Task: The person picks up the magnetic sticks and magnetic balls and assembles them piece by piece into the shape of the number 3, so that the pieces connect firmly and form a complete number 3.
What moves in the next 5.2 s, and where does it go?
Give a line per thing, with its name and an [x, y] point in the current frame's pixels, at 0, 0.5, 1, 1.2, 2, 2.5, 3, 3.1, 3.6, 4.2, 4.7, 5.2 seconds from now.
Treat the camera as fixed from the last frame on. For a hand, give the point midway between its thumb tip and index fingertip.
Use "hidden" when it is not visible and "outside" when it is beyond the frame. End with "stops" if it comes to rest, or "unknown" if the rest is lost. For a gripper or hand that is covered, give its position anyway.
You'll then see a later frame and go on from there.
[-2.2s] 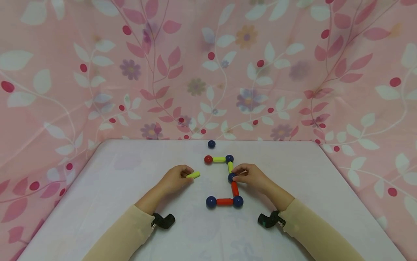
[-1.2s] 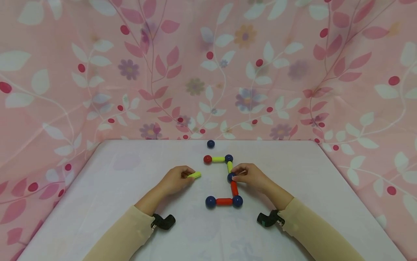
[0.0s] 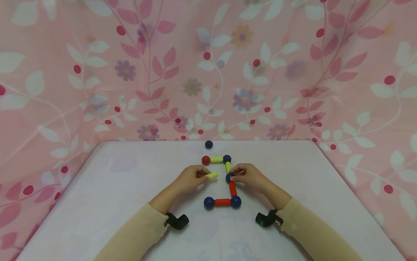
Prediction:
yellow-green magnetic stick: [212, 175] [216, 175] [218, 176] stops
left hand: [208, 178] [213, 177] [215, 178] [216, 179] [217, 179] [216, 179] [216, 179] [217, 179] [214, 170] [210, 151] [208, 142] [211, 142]

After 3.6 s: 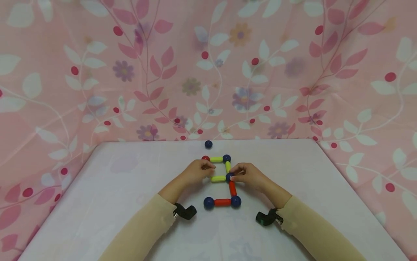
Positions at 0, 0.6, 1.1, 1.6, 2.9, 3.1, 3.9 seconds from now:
dark blue magnetic ball: [208, 144] [208, 144] [208, 144] [208, 144] [206, 143] [205, 144] [203, 152]
left hand: [213, 170] [210, 151] [208, 142] [210, 142] [206, 141] [204, 142] [203, 150]

